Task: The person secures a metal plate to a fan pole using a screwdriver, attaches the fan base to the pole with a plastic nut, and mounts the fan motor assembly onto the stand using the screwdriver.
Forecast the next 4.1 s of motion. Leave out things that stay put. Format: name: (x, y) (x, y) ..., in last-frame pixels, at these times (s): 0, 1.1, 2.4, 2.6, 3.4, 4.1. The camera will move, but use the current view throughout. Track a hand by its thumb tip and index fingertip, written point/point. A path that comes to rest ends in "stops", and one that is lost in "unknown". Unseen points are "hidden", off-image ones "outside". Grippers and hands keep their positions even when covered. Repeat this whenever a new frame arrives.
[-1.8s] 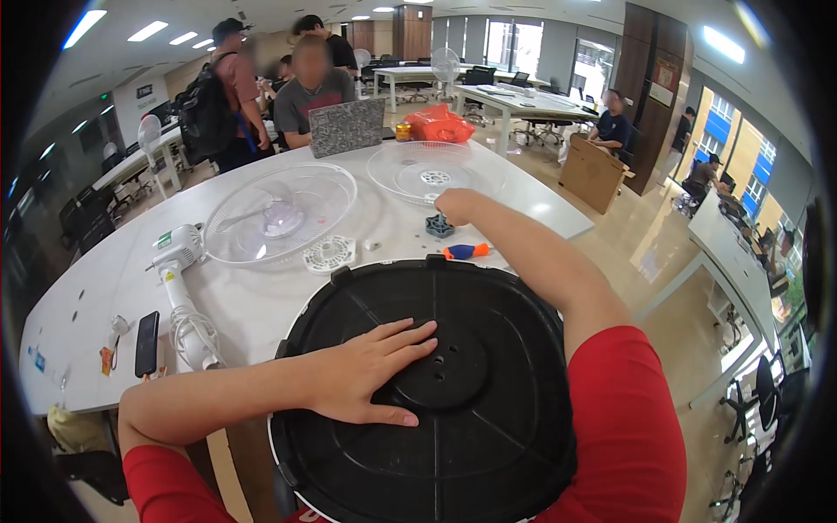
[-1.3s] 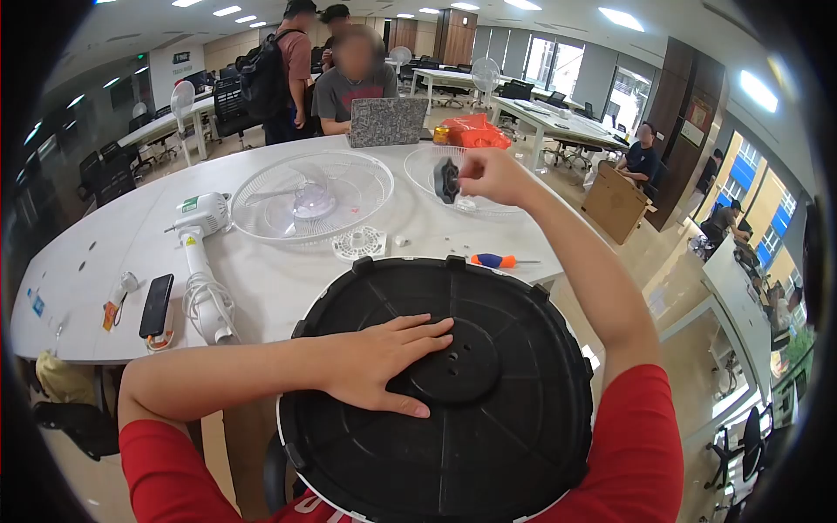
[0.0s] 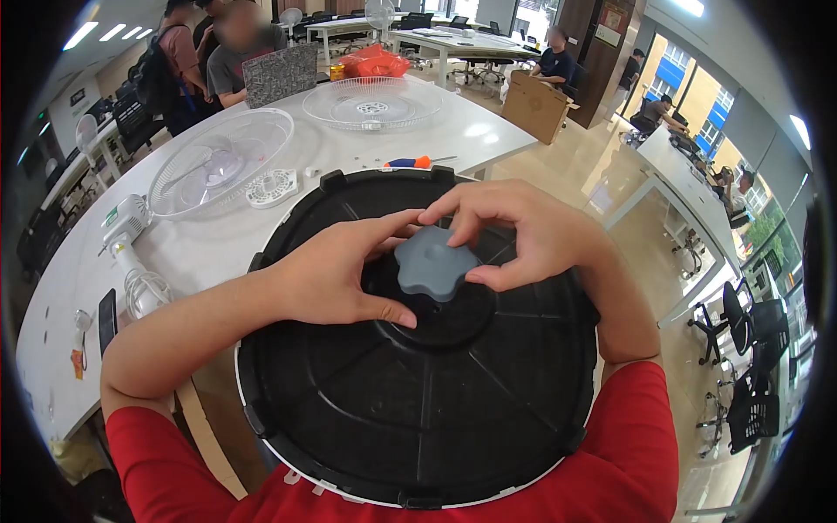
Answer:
gray plastic knob nut: (435, 264) (426, 290) (427, 306) (423, 299) (420, 305) (411, 306)
left hand: (410, 328)/(427, 209) (401, 351)/(390, 182) (396, 352)/(379, 189) (397, 352)/(382, 186) (391, 355)/(382, 182) (391, 356)/(378, 184)
right hand: (479, 279)/(461, 245) (416, 277)/(462, 240) (430, 283)/(403, 237) (419, 337)/(379, 279) (431, 296)/(468, 249) (422, 326)/(429, 262)

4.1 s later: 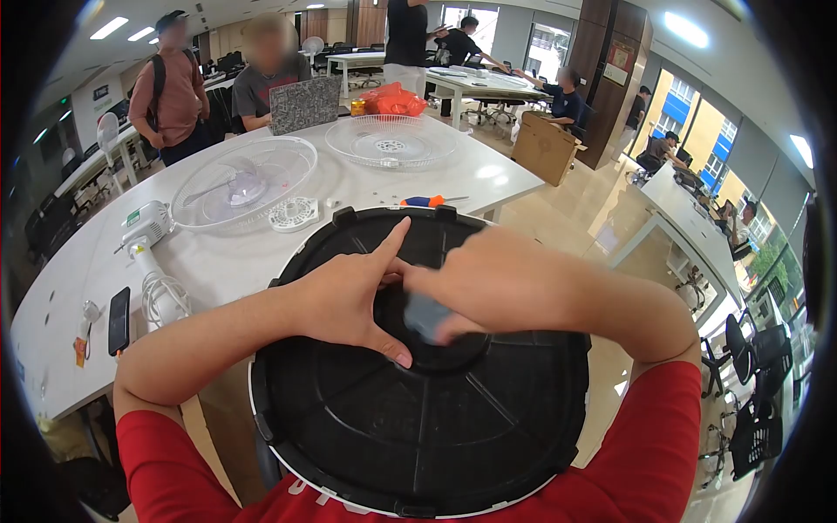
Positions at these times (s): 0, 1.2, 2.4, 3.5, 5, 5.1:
round fan base with white pole: (418, 360) (418, 368) (415, 375) (414, 384) (412, 376) (414, 371)
gray plastic knob nut: (432, 315) (433, 320) (421, 330) stops
left hand: (406, 367)/(402, 217) (401, 371)/(401, 219) (398, 376)/(401, 224) (398, 388)/(406, 232) (397, 386)/(394, 233) (397, 381)/(395, 231)
right hand: (435, 341)/(443, 288) (443, 342)/(427, 290) (432, 353)/(438, 306) (414, 361)/(429, 317) (433, 367)/(411, 321) (426, 362)/(416, 318)

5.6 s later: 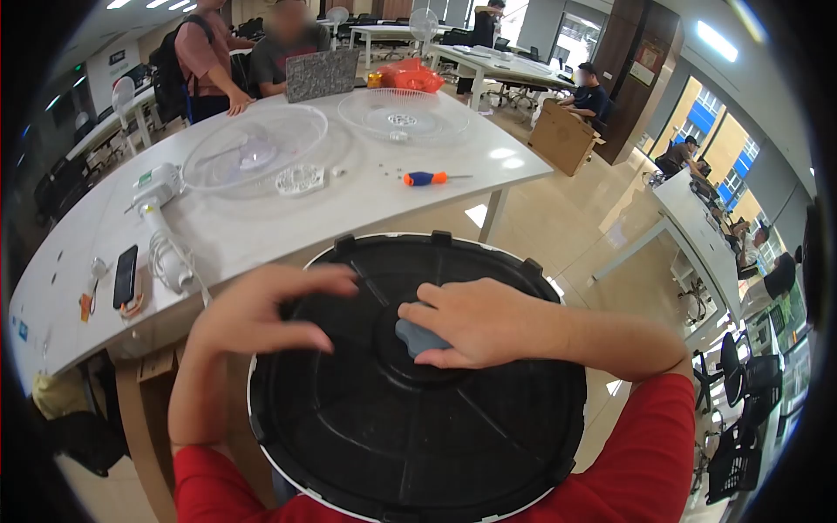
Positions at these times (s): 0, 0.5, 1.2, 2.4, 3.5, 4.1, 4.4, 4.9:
round fan base with white pole: (417, 373) (432, 379) (436, 341) (615, 290) (512, 322) (496, 331) (487, 338) (482, 338)
gray plastic knob nut: (421, 335) (467, 379) (500, 346) hidden hidden hidden hidden hidden
left hand: (327, 349)/(346, 270) (353, 412)/(331, 388) (439, 392)/(424, 367) (476, 294)/(477, 276) (561, 253)/(558, 250) (554, 288)/(551, 286) (547, 295)/(539, 297) (544, 301)/(539, 302)
right hand: (424, 360)/(412, 314) (464, 409)/(457, 360) (577, 446)/(595, 435) (676, 311)/(673, 314) (532, 329)/(551, 322) (523, 296)/(532, 292) (516, 303)/(525, 303) (510, 309)/(512, 312)

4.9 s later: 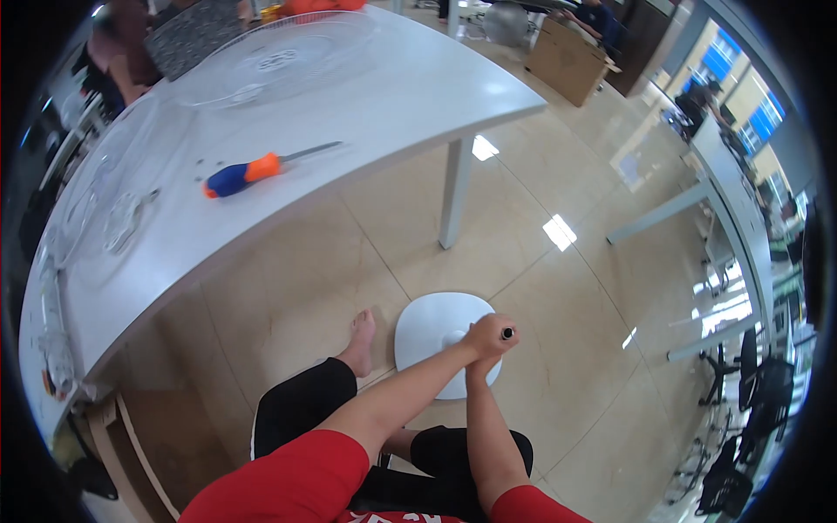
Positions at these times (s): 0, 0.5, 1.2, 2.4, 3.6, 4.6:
round fan base with white pole: (447, 343) (219, 489) stops
white slotted motor cover plate: (126, 222) (126, 222) (126, 222) (118, 225) (119, 257) (105, 272)
left hand: (519, 337)/(512, 334) (338, 393)/(326, 359) (55, 414)/(51, 411) (103, 276)/(91, 253) (104, 298)/(95, 271) (102, 309)/(88, 277)
right hand: (475, 325)/(480, 327) (386, 382)/(395, 378) (119, 321)/(108, 284) (109, 264)/(113, 218) (110, 305)/(116, 245) (94, 278)/(86, 256)

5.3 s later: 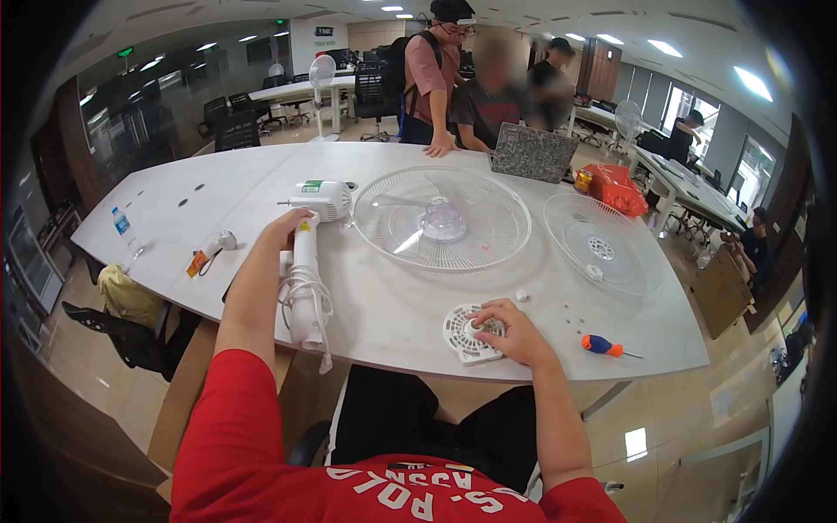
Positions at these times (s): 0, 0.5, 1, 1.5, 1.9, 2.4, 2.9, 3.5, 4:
white fan motor assembly with cord: (306, 235) (310, 236) (268, 186) (424, 394) (458, 456) (416, 447) (419, 470) (437, 463) (437, 463)
white slotted motor cover plate: (473, 331) (464, 329) (464, 329) (464, 329) (464, 329) (464, 329) (464, 329) (475, 342) (468, 434)
left hand: (312, 214)/(312, 224) (309, 207)/(315, 211) (265, 137)/(277, 142) (443, 388)/(448, 301) (448, 461)/(456, 433) (405, 450)/(410, 426) (415, 441)/(418, 410) (477, 382)/(465, 306) (436, 468)/(489, 385)
right hand: (478, 339)/(476, 323) (371, 279)/(380, 264) (275, 288)/(308, 236) (336, 439)/(353, 392) (406, 465)/(402, 444) (478, 468)/(482, 435) (465, 469)/(470, 415) (584, 338)/(591, 321) (484, 471)/(476, 416)

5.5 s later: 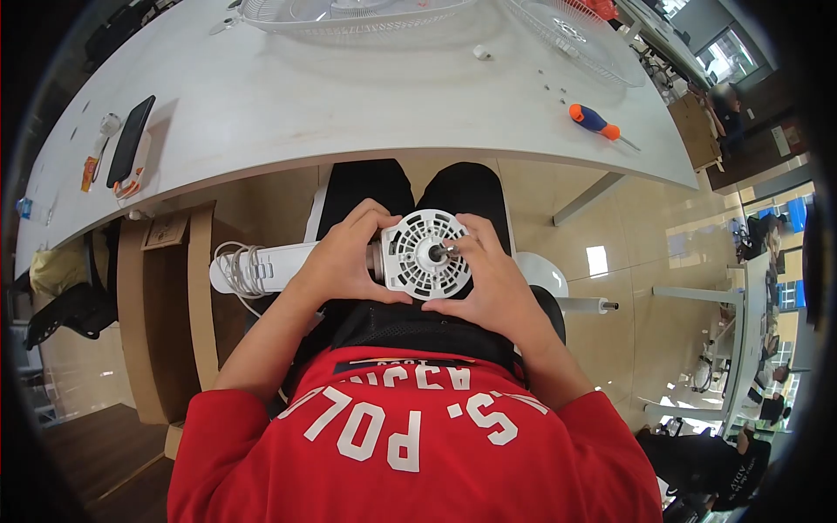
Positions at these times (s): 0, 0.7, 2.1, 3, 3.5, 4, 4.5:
white fan motor assembly with cord: (340, 264) (318, 277) (324, 262) stops
orange and blue screwdriver: (599, 124) (593, 119) (576, 119) (505, 212) (490, 229) (491, 229) (593, 223)
small metal screw: (562, 101) (562, 101) hidden (405, 214) (394, 234) (401, 251) (409, 255)
left hand: (405, 298)/(399, 222) (436, 305)/(452, 212) (435, 226)/(441, 189) (406, 223)/(409, 212) (392, 234)/(395, 229) (402, 254)/(400, 246) (403, 259)/(406, 218)
right hand: (433, 302)/(454, 245) (600, 122)/(602, 104) (562, 126)/(572, 103) (471, 232)/(491, 218) (463, 242)/(462, 224) (463, 241)/(463, 224) (618, 225)/(587, 188)

